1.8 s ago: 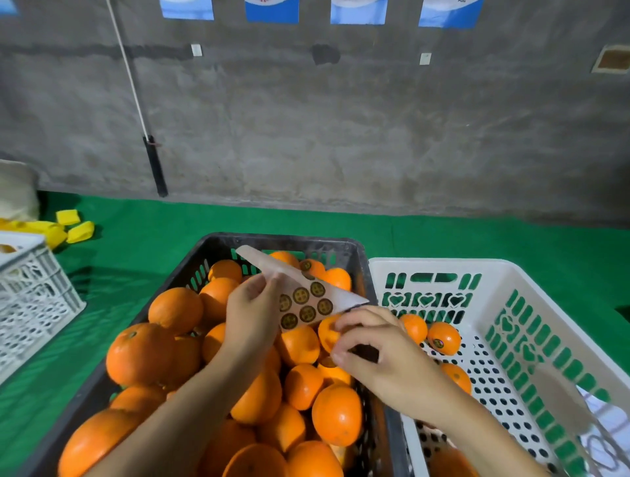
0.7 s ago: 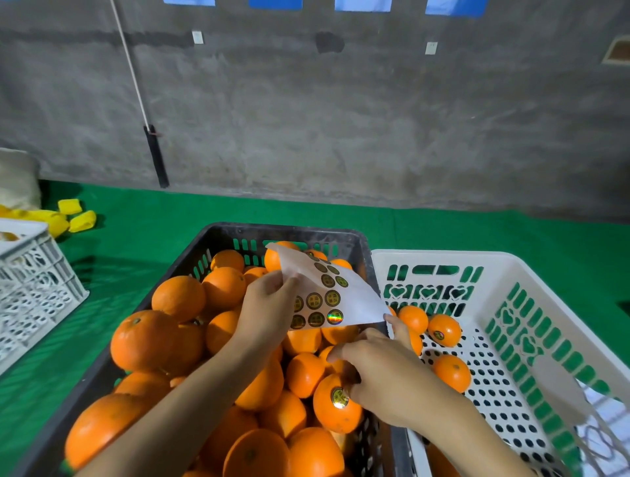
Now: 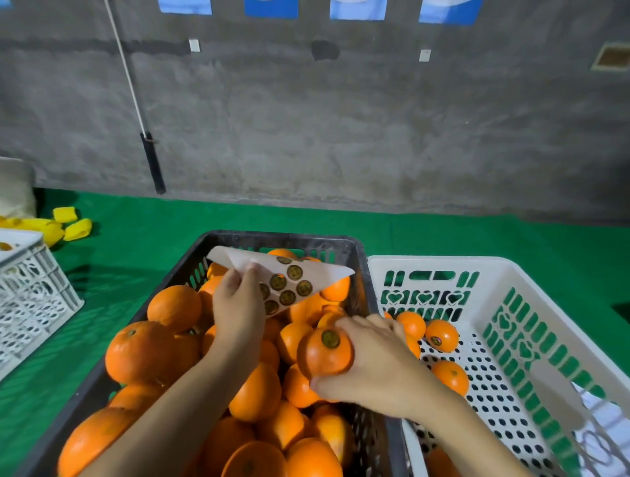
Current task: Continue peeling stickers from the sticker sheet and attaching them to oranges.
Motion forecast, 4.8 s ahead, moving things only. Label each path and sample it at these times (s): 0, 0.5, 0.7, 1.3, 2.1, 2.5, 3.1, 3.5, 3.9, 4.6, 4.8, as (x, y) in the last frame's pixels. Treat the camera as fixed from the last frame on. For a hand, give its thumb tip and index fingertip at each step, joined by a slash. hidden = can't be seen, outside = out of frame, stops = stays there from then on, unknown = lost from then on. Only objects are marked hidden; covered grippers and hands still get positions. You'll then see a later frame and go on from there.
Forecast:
white sticker sheet: (282, 278) (323, 298) (318, 296) (336, 300) (332, 289) (280, 265) (292, 270) (295, 270) (295, 273) (291, 268) (305, 275)
oval orange: (326, 352) (429, 329) (472, 428) stops
small orange: (301, 387) (301, 387) (301, 387) (301, 387) (301, 387) (301, 387) (301, 387) (301, 387) (298, 384) (419, 297) (422, 313)
round gold sticker: (331, 338) hidden hidden hidden (489, 428) stops
round gold sticker: hidden hidden hidden (344, 311) (342, 314) (311, 358) (302, 373) (298, 366) (300, 374) hidden hidden
left hand: (257, 268)/(268, 271) (295, 275)/(308, 280) (288, 271)/(301, 273) (319, 281)/(341, 305) (305, 279)/(320, 286) (253, 266)/(266, 267) (259, 270)/(270, 272) (260, 269)/(271, 272) (260, 268)/(270, 271) (265, 267)/(275, 273) (278, 270)/(290, 274)
right hand: (312, 383)/(335, 355) (435, 309)/(406, 321) (432, 295)/(415, 295) (339, 318)/(346, 289) (346, 310)/(341, 307) (315, 347)/(314, 349) (305, 358)/(303, 359) (296, 369)/(312, 362) (299, 399)/(307, 352) (408, 282)/(415, 291) (429, 296)/(451, 291)

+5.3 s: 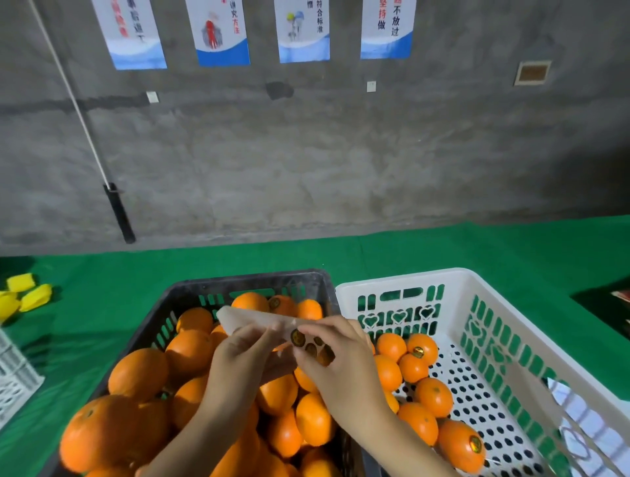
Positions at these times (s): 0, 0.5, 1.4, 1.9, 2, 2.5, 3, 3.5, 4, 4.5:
white sticker sheet: (276, 328) (285, 314) (241, 302) (257, 310) (255, 309) (251, 311) (241, 302) (270, 314) (274, 340) (281, 333)
orange: (239, 452) (239, 452) (239, 452) (239, 452) (239, 452) (233, 448) (237, 442) (356, 307) (366, 341) (376, 372)
round gold sticker: (297, 338) (301, 348) (228, 439) (229, 449) (230, 448) (230, 446) (234, 442) hidden hidden hidden
left hand: (279, 325)/(291, 334) (293, 332)/(305, 330) (232, 306)/(239, 311) (257, 316)/(258, 353) (257, 316)/(255, 349) (255, 318)/(253, 355) (231, 309)/(246, 327) (266, 323)/(279, 346) (271, 330)/(290, 344) (276, 328)/(291, 352)
right hand: (292, 344)/(292, 322) (296, 353)/(296, 339) (232, 432)/(228, 433) (235, 441)/(222, 427) (232, 442)/(226, 419) (215, 449)/(218, 406) outside/(230, 404) (353, 301)/(350, 308) (355, 313)/(358, 304) (299, 352)/(295, 332)

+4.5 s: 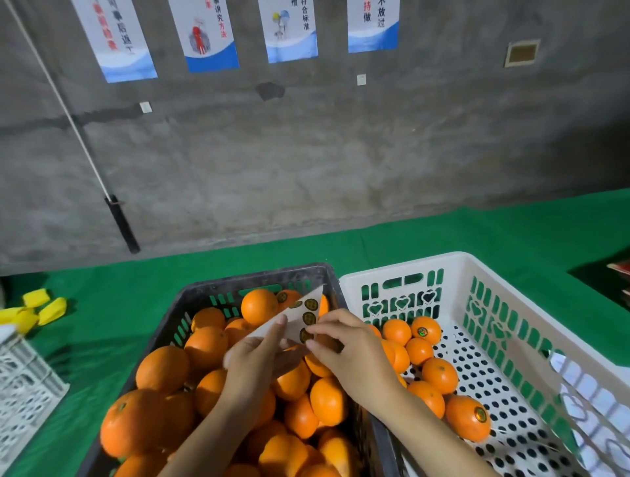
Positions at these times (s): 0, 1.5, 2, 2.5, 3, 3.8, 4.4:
white sticker sheet: (290, 323) (263, 312) (267, 317) (269, 321) (213, 316) (263, 319) (288, 319)
large orange: outside outside outside outside (282, 359) (379, 342) hidden
round gold sticker: (306, 336) outside outside outside (301, 352) hidden hidden
left hand: (285, 318)/(301, 340) (262, 308)/(281, 325) (265, 308)/(278, 327) (264, 310)/(278, 335) (217, 298)/(240, 318) (262, 328)/(265, 316) (285, 321)/(281, 331)
right hand: (308, 339)/(303, 321) (263, 466)/(264, 474) outside outside (268, 376)/(281, 331) (371, 322)/(407, 313) (303, 336)/(307, 315)

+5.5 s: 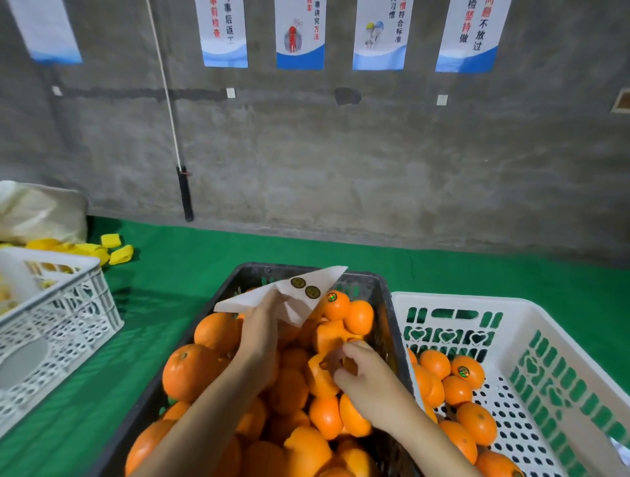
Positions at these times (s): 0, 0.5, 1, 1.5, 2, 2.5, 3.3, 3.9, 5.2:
white sticker sheet: (290, 295) (295, 304) (298, 308) (298, 308) (315, 309) (348, 327) (337, 335) (332, 323) (308, 302)
orange: hidden hidden (285, 371) (282, 387) (374, 325) (441, 367) (457, 389) stops
round gold sticker: (326, 365) (312, 370) (299, 375) (287, 379) (394, 325) (462, 369) hidden hidden hidden
round gold sticker: hidden hidden hidden hidden hidden hidden (362, 337) (364, 342) (325, 363)
left hand: (286, 291)/(297, 293) (281, 294)/(287, 300) (284, 295)/(292, 299) (284, 296)/(290, 300) (305, 300)/(311, 303) (342, 320)/(337, 311) (340, 331)/(354, 341) (351, 327)/(363, 328) (314, 295)/(314, 312)
right hand: (331, 366)/(320, 367) (285, 369)/(289, 371) (281, 374)/(286, 341) (288, 408)/(288, 359) (354, 339)/(379, 311) (423, 359)/(449, 369) (364, 343)/(362, 323) (362, 349)/(362, 332) (330, 353)/(325, 360)

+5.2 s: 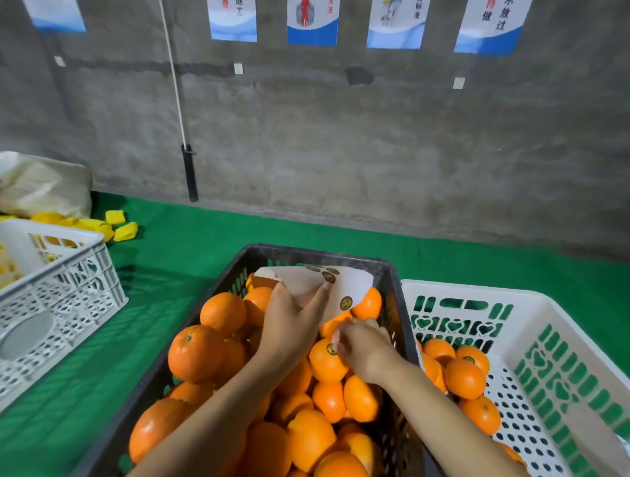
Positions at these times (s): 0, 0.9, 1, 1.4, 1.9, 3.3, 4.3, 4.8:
white sticker sheet: (320, 286) (325, 292) (326, 293) (295, 265) (337, 301) (325, 294) (311, 284) (315, 288)
orange: (328, 360) (328, 361) (328, 362) (329, 331) (463, 318) hidden hidden hidden
round gold sticker: (333, 348) (342, 335) (343, 333) (348, 326) (468, 307) hidden hidden hidden
round gold sticker: hidden hidden hidden hidden hidden (402, 288) (364, 346) (366, 349)
left hand: (326, 279)/(325, 296) (328, 286)/(321, 293) (330, 287)/(319, 281) (305, 262)/(296, 263) (341, 296)/(329, 280) (338, 291)/(340, 301) (323, 283)/(324, 302) (327, 287)/(324, 301)
right hand: (339, 339)/(333, 345) (332, 378)/(321, 331) (338, 383)/(324, 329) (311, 349)/(333, 321) (435, 318)/(485, 312) (399, 299)/(397, 292) (379, 334)/(372, 349) (379, 333)/(376, 350)

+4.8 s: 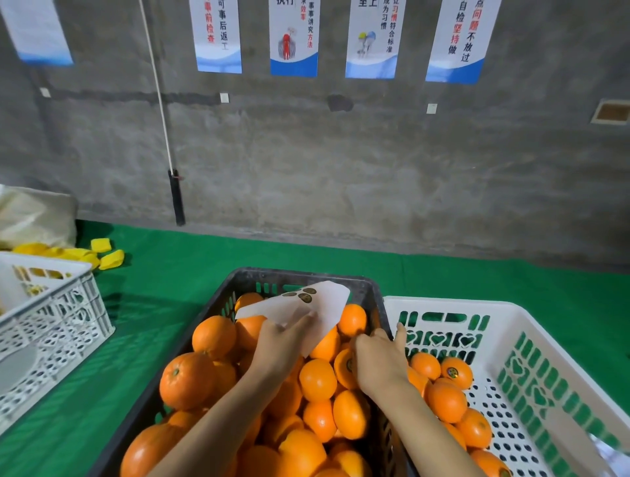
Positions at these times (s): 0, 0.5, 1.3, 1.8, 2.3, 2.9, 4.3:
white sticker sheet: (300, 309) (304, 309) (300, 320) (328, 324) (340, 330) (337, 354) (344, 381)
orange: (348, 369) (349, 367) (436, 340) (505, 398) stops
round gold sticker: (350, 365) (386, 352) (435, 335) (488, 393) stops
left hand: (311, 307)/(309, 320) (314, 310)/(311, 320) (310, 312)/(315, 323) (350, 350)/(361, 327) (333, 306)/(342, 301) (329, 317)/(347, 319) (337, 318)/(354, 327)
right hand: (363, 349)/(361, 366) (355, 363)/(361, 366) (418, 349)/(449, 330) (360, 326)/(366, 304) (340, 341)/(366, 292) (346, 333)/(349, 308) (358, 334)/(350, 322)

